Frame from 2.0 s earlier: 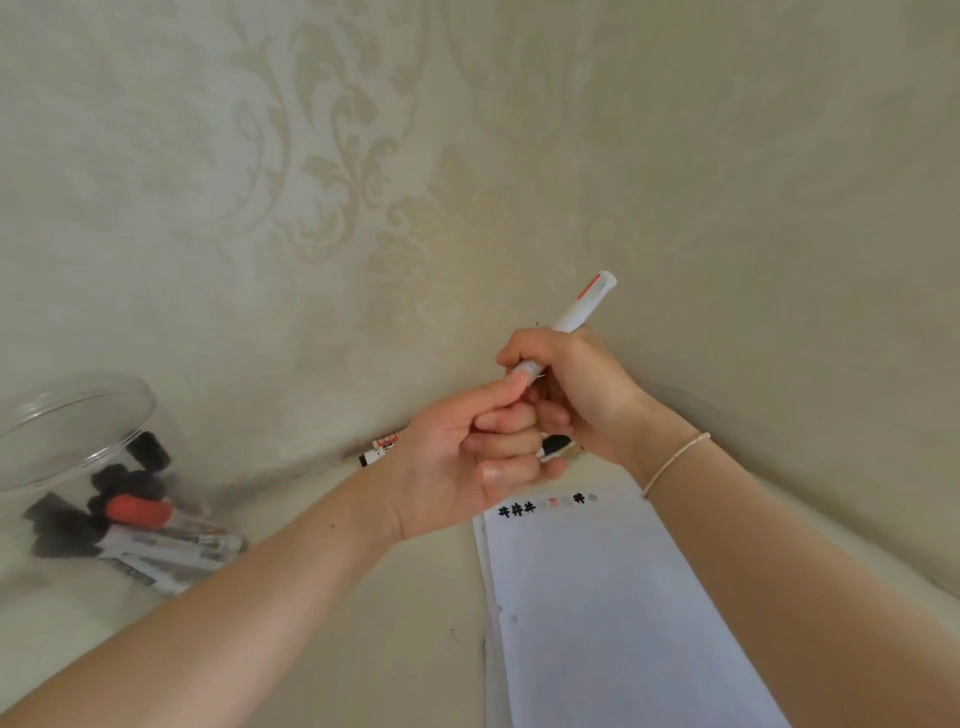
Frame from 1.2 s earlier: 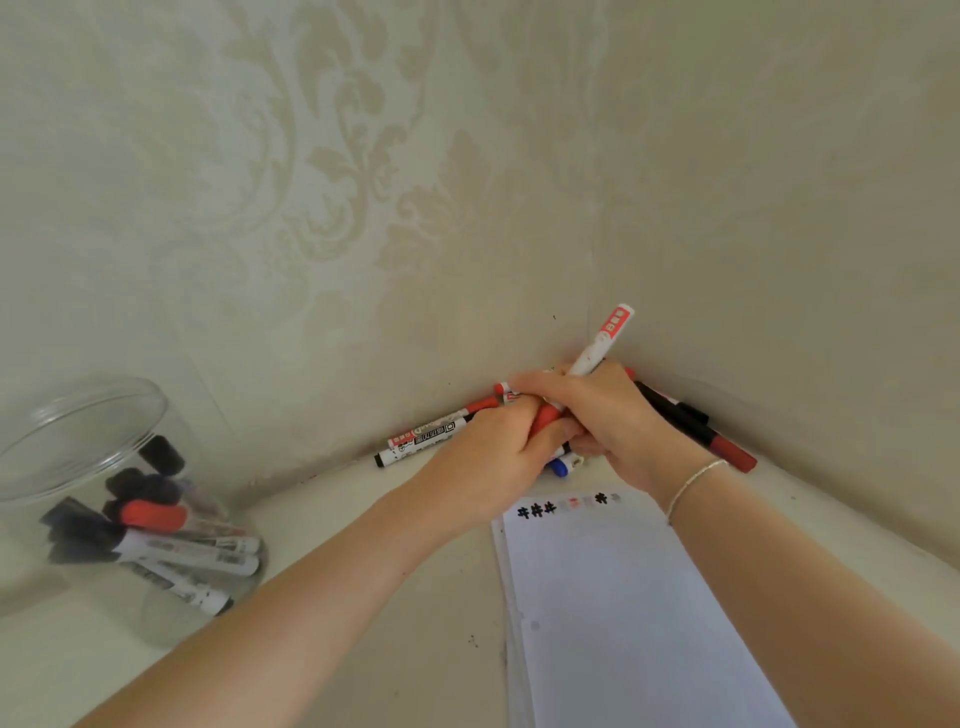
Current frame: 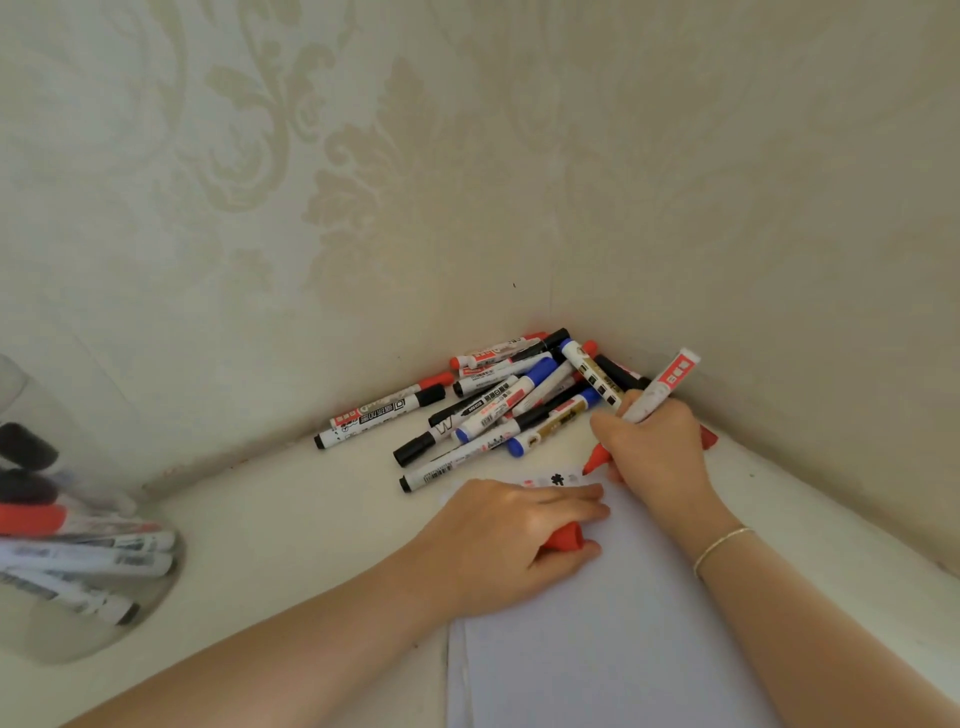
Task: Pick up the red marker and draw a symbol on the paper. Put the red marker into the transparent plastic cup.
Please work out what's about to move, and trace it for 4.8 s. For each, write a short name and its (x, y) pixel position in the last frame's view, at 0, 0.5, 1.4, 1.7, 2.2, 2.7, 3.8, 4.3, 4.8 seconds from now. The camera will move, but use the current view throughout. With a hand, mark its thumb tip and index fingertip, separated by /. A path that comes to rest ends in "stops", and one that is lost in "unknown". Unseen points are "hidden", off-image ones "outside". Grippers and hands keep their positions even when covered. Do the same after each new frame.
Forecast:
red-capped white marker: (645, 407) (640, 409) (641, 407) (632, 409) (675, 410) (638, 409) (410, 442) (271, 315) (123, 356)
left hand: (598, 541)/(612, 509) (597, 542)/(611, 509) (597, 544)/(611, 519) (595, 547)/(606, 525) (555, 465)/(529, 474) (557, 465)/(539, 460) (361, 378)/(344, 451) (206, 280)/(230, 347) outside
right hand: (605, 420)/(624, 435) (600, 421)/(618, 437) (601, 420)/(620, 437) (599, 423)/(621, 438) (613, 372)/(613, 395) (580, 385)/(604, 412) (384, 404)/(382, 440) (277, 253)/(293, 324) (369, 426)/(341, 412)

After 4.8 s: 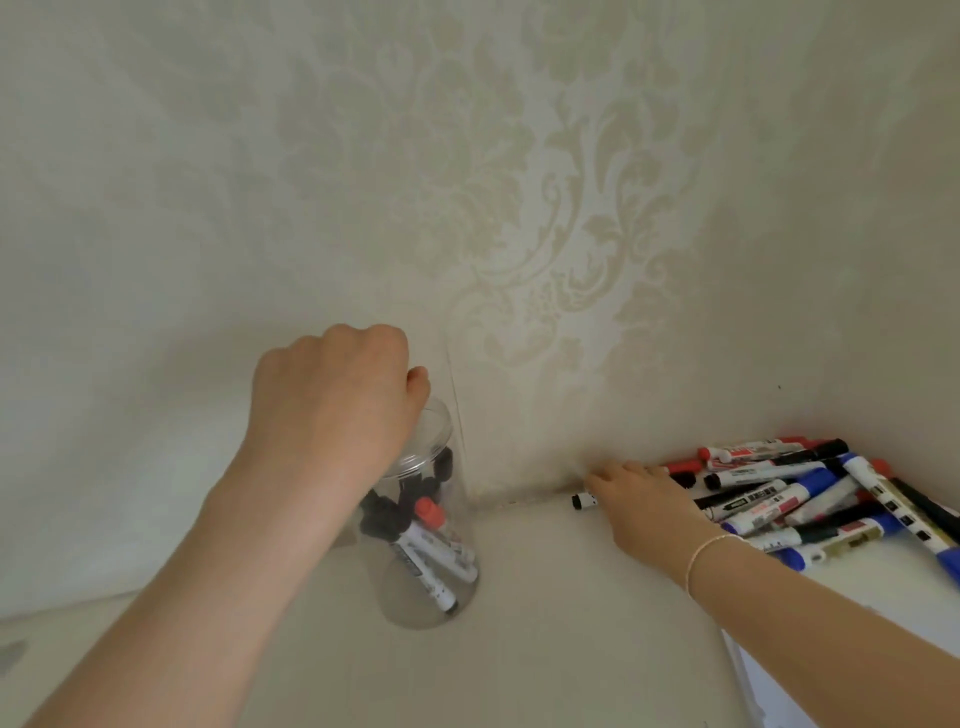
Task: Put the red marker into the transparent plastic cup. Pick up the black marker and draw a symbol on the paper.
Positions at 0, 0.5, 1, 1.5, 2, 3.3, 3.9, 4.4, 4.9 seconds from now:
red-capped white marker: (522, 413) (426, 431) (400, 452) (426, 468) stops
black-capped white marker: (630, 489) (626, 497) (576, 432) (613, 422) (692, 426) outside outside outside outside
left hand: (420, 348)/(389, 358) (419, 356)/(395, 366) (415, 434)/(416, 445) (622, 457)/(595, 466) (682, 462)/(650, 507) (913, 703)/(918, 664) (927, 712)/(945, 664) (929, 714)/(947, 665) (924, 708)/(933, 671)
right hand: (621, 496)/(590, 477) (608, 491)/(587, 483) (569, 423)/(569, 420) (628, 397)/(625, 391) (627, 426)/(635, 455) (913, 541)/(959, 565) (934, 547)/outside (936, 548)/outside (930, 549)/outside

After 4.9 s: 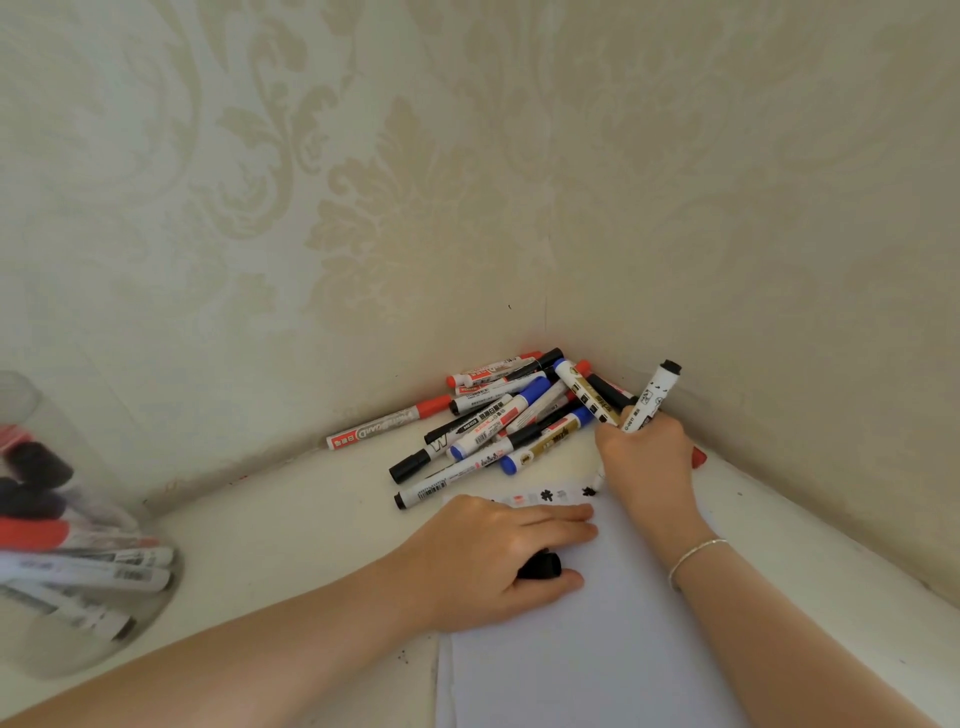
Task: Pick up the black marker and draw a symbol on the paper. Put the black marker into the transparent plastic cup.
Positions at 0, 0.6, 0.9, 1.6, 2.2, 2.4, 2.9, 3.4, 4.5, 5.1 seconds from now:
black-capped white marker: (639, 419) (611, 435) (575, 449) (461, 342) (434, 387) (344, 346) outside outside hidden hidden
black-capped whiteboard marker: (450, 438) (450, 438) (450, 438) (450, 438) (450, 438) (450, 438) (423, 438) (261, 402) (258, 410) (339, 329)
left hand: (583, 569)/(600, 532) (557, 496)/(513, 510) (556, 495)/(528, 512) (422, 332)/(436, 423) (400, 357)/(396, 389) (315, 307)/(298, 304) outside outside outside (214, 314)/(230, 363)
right hand: (610, 430)/(628, 440) (567, 405)/(567, 440) (529, 427)/(541, 451) (465, 278)/(495, 279) (444, 343)/(471, 346) (400, 342)/(383, 371) (358, 445)/(335, 437) (168, 381)/(167, 359) (124, 345)/(128, 336) (281, 336)/(298, 360)

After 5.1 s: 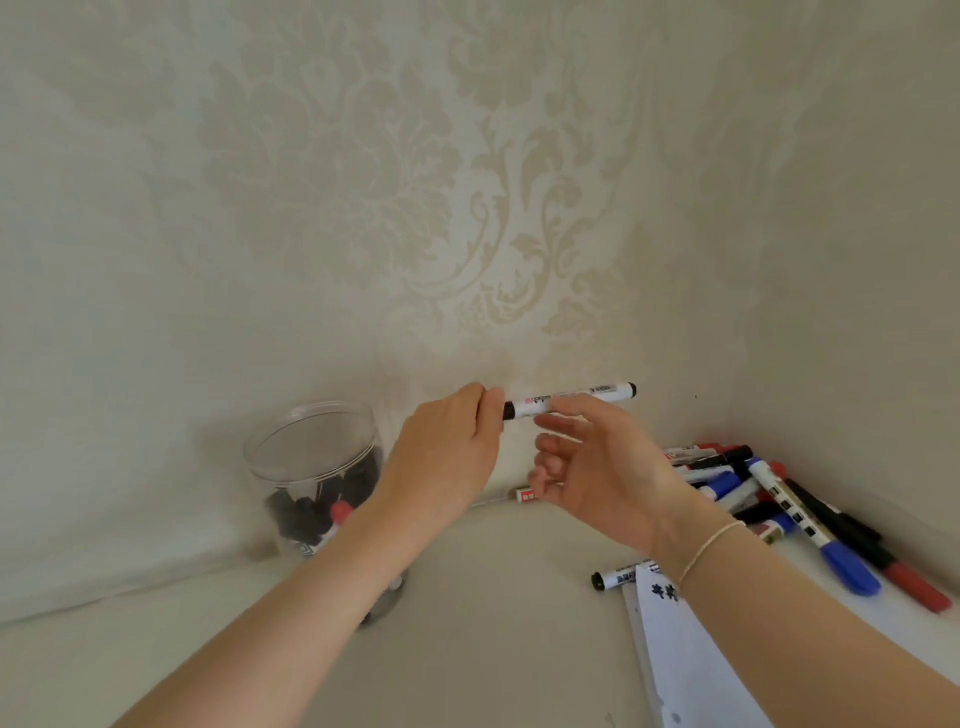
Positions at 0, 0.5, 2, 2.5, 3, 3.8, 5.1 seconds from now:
black-capped whiteboard marker: (558, 401) (632, 426) (916, 552) (922, 550) (922, 551) (937, 558) (752, 418)
left hand: (497, 384)/(494, 420) (548, 451)/(570, 492) (815, 627)/(813, 643) (815, 627)/(811, 647) (811, 622)/(789, 656) (745, 529)/(740, 558) (637, 394)/(634, 445)
right hand: (539, 406)/(542, 425) (542, 432)/(552, 460) (826, 560)/(867, 579) (834, 563)/(874, 579) (832, 562)/(873, 579) (820, 517)/(836, 538) (654, 391)/(657, 413)

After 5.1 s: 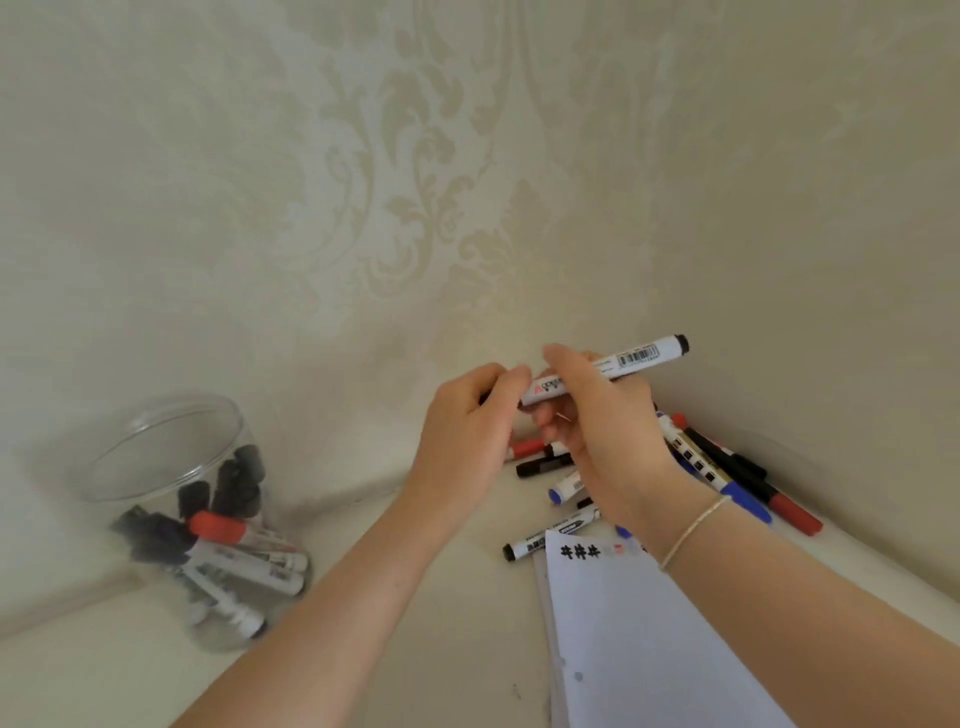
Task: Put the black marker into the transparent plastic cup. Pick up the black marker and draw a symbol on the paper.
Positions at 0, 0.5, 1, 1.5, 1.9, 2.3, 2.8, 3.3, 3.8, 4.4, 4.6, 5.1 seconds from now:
black-capped whiteboard marker: (585, 374) (121, 300) (185, 418) (174, 540) hidden hidden hidden hidden hidden hidden hidden hidden
black-capped white marker: (558, 530) (551, 513) (386, 465) (348, 461) (396, 431) (507, 402) (601, 400) (714, 399) (797, 479) (782, 482) stops
left hand: (521, 359)/(519, 413) (50, 181)/(42, 224) (192, 338)/(165, 363) (196, 478)/(219, 485) (268, 305)/(284, 314) (516, 458)/(491, 500) (567, 440)/(531, 499) (549, 442)/(508, 491) (723, 603)/(727, 582) (719, 607)/(738, 581) stops
right hand: (538, 355)/(541, 377) (528, 523)/(521, 497) (374, 441)/(378, 435) (342, 417)/(352, 408) (408, 369)/(419, 366) (434, 416)/(472, 427) (540, 399)/(534, 452) (650, 392)/(635, 424) (734, 493)/(748, 504) (731, 492)/(761, 511) stops

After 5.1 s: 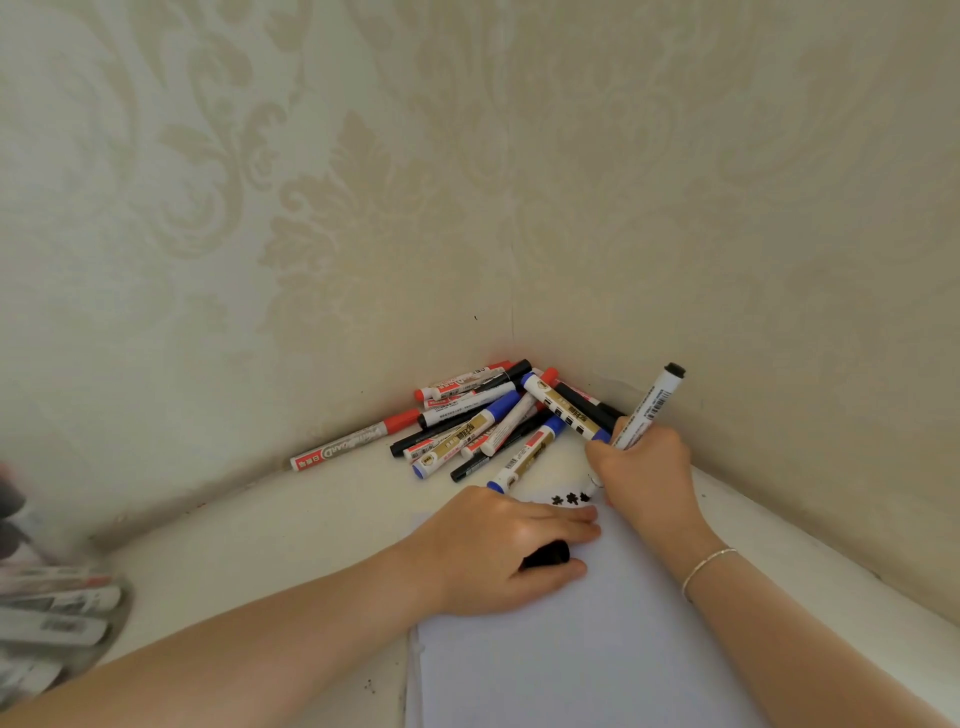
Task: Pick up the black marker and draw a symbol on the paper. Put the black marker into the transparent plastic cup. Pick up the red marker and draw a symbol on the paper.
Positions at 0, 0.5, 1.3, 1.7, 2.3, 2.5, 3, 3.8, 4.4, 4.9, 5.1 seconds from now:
black-capped white marker: (639, 423) (652, 424) (609, 445) (594, 416) (292, 420) (209, 417) hidden outside outside stops
red-capped white marker: (355, 440) (355, 440) (355, 440) (355, 440) (355, 440) (355, 440) (355, 440) (324, 467) (183, 420) (224, 309) (240, 299)
left hand: (580, 559)/(598, 529) (558, 493)/(519, 509) (546, 490)/(537, 487) (536, 454)/(540, 446) (286, 383)/(266, 441) (222, 381)/(208, 432) outside outside outside (239, 377)/(223, 439) (251, 353)/(260, 425)
right hand: (598, 446)/(622, 457) (591, 429)/(616, 449) (560, 426)/(570, 447) (536, 406)/(557, 423) (379, 351)/(412, 402) (355, 355)/(384, 398) (108, 317)/(153, 377) (322, 453)/(305, 447) (188, 403)/(211, 389) (159, 351)/(207, 344) (185, 339)/(217, 358)

